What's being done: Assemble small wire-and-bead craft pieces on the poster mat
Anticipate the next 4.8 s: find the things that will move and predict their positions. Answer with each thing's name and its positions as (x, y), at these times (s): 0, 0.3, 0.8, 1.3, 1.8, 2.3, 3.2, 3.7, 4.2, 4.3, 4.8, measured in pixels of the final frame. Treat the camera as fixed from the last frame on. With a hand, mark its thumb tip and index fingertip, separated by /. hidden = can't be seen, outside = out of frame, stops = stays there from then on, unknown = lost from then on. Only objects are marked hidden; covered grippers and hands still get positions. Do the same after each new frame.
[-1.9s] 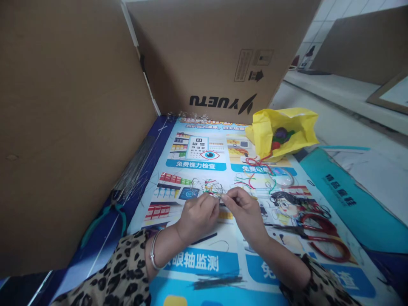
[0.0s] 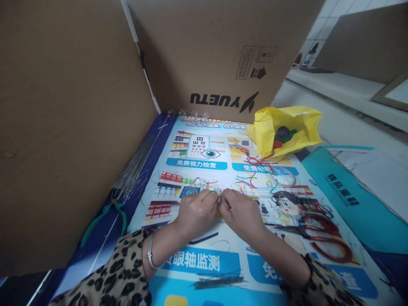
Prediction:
silver wire-and-bead craft piece: (216, 194) (216, 195) (218, 195) (217, 195) (214, 194) (207, 185) (208, 187) (206, 182) stops
yellow-handled needle-nose pliers: hidden hidden hidden hidden hidden (235, 203) (240, 202) (227, 198) (220, 194) (220, 194) (225, 190)
left hand: (215, 199)/(215, 202) (215, 200)/(214, 204) (213, 199)/(216, 199) (212, 198)/(215, 198) (214, 207)/(218, 195) (208, 195)/(210, 187) (203, 190)/(207, 181) (204, 191)/(209, 184) (202, 189)/(207, 189) stops
right hand: (224, 198)/(225, 205) (224, 202)/(224, 208) (225, 202)/(225, 210) (222, 203)/(223, 210) (221, 200)/(220, 206) (238, 193)/(233, 196) (247, 206)/(246, 206) (226, 201)/(227, 200) (229, 197)/(229, 197) (228, 196)/(229, 197) (228, 193)/(230, 191)

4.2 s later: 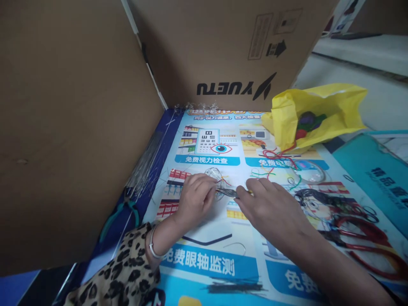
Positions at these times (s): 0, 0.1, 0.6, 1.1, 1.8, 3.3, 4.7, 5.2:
yellow-handled needle-nose pliers: (233, 194) (232, 194) (239, 190) (237, 193) (244, 189) (231, 195) (233, 207) (238, 196)
left hand: (213, 189)/(218, 189) (212, 189)/(218, 190) (213, 191)/(217, 190) (213, 192)/(219, 193) (210, 189)/(215, 190) (213, 193)/(218, 195) (245, 154)/(243, 145) unknown
right hand: (244, 197)/(243, 198) (243, 197)/(243, 198) (242, 194)/(245, 191) (242, 196)/(242, 192) (244, 194)/(246, 189) (240, 203)/(240, 194) (236, 210)/(235, 208) (241, 204)/(240, 200)

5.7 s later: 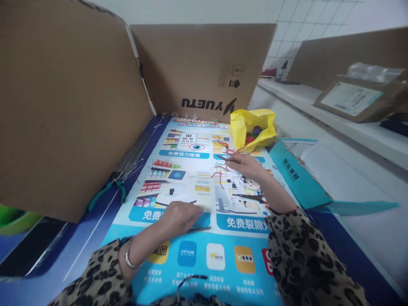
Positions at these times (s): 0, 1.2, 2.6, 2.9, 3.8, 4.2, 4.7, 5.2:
yellow-handled needle-nose pliers: (227, 159) (209, 184) stops
small bunch of short silver wires: hidden (199, 206) (197, 201) (199, 204) (192, 197) stops
right hand: (227, 161)/(228, 166) (201, 209)/(203, 206) (202, 202)/(203, 202) (200, 204)/(201, 206) (194, 199)/(195, 198) (195, 201)/(195, 200) stops

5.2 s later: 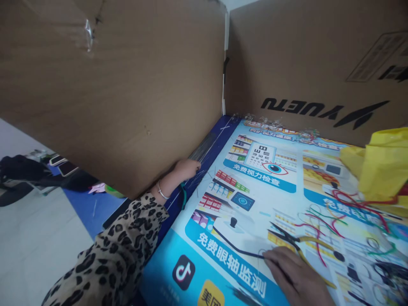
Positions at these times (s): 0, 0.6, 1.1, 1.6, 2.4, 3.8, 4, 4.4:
small bunch of short silver wires: (261, 253) (261, 254) (264, 260) (275, 248) (271, 253) (235, 211) (233, 211) (238, 209)
left hand: (197, 169)/(199, 171) (198, 182)/(195, 176) (195, 179)/(195, 177) (200, 170)/(200, 169) (213, 200)/(216, 198) (232, 214)/(232, 217) (233, 216)/(241, 216) (231, 217)/(235, 216)
right hand: (269, 263)/(263, 257) (268, 265)/(263, 257) (270, 264)/(263, 262) (282, 255)/(277, 254) (277, 255)/(271, 254) (238, 218)/(234, 212) (234, 211)/(236, 223) (242, 210)/(243, 225)

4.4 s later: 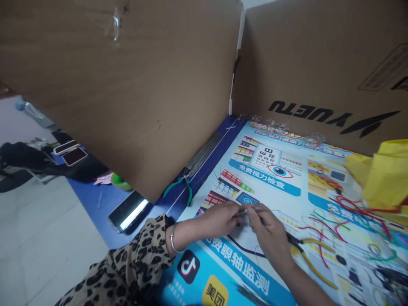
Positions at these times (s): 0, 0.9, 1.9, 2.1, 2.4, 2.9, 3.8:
small bunch of short silver wires: (245, 208) (255, 209) (247, 205) (252, 208) stops
left hand: (238, 215)/(241, 215) (201, 175)/(199, 174) (239, 207)/(241, 208) (244, 211)/(241, 212) (225, 182)/(218, 176) (216, 177)/(216, 177) (245, 198)/(243, 201)
right hand: (250, 209)/(250, 224) (253, 206)/(248, 212) (252, 208)/(250, 220) (254, 208)/(249, 211) (252, 206)/(249, 210) (251, 207)/(247, 210) (259, 205)/(256, 208)

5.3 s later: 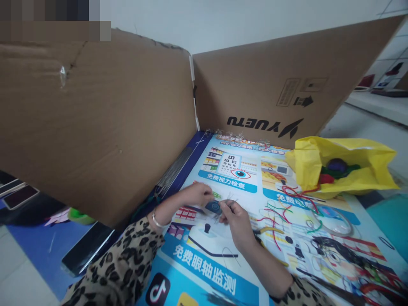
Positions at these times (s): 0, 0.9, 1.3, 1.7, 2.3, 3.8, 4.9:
left hand: (212, 197)/(210, 199) (212, 174)/(209, 170) (212, 179)/(212, 182) (217, 208)/(214, 212) unknown

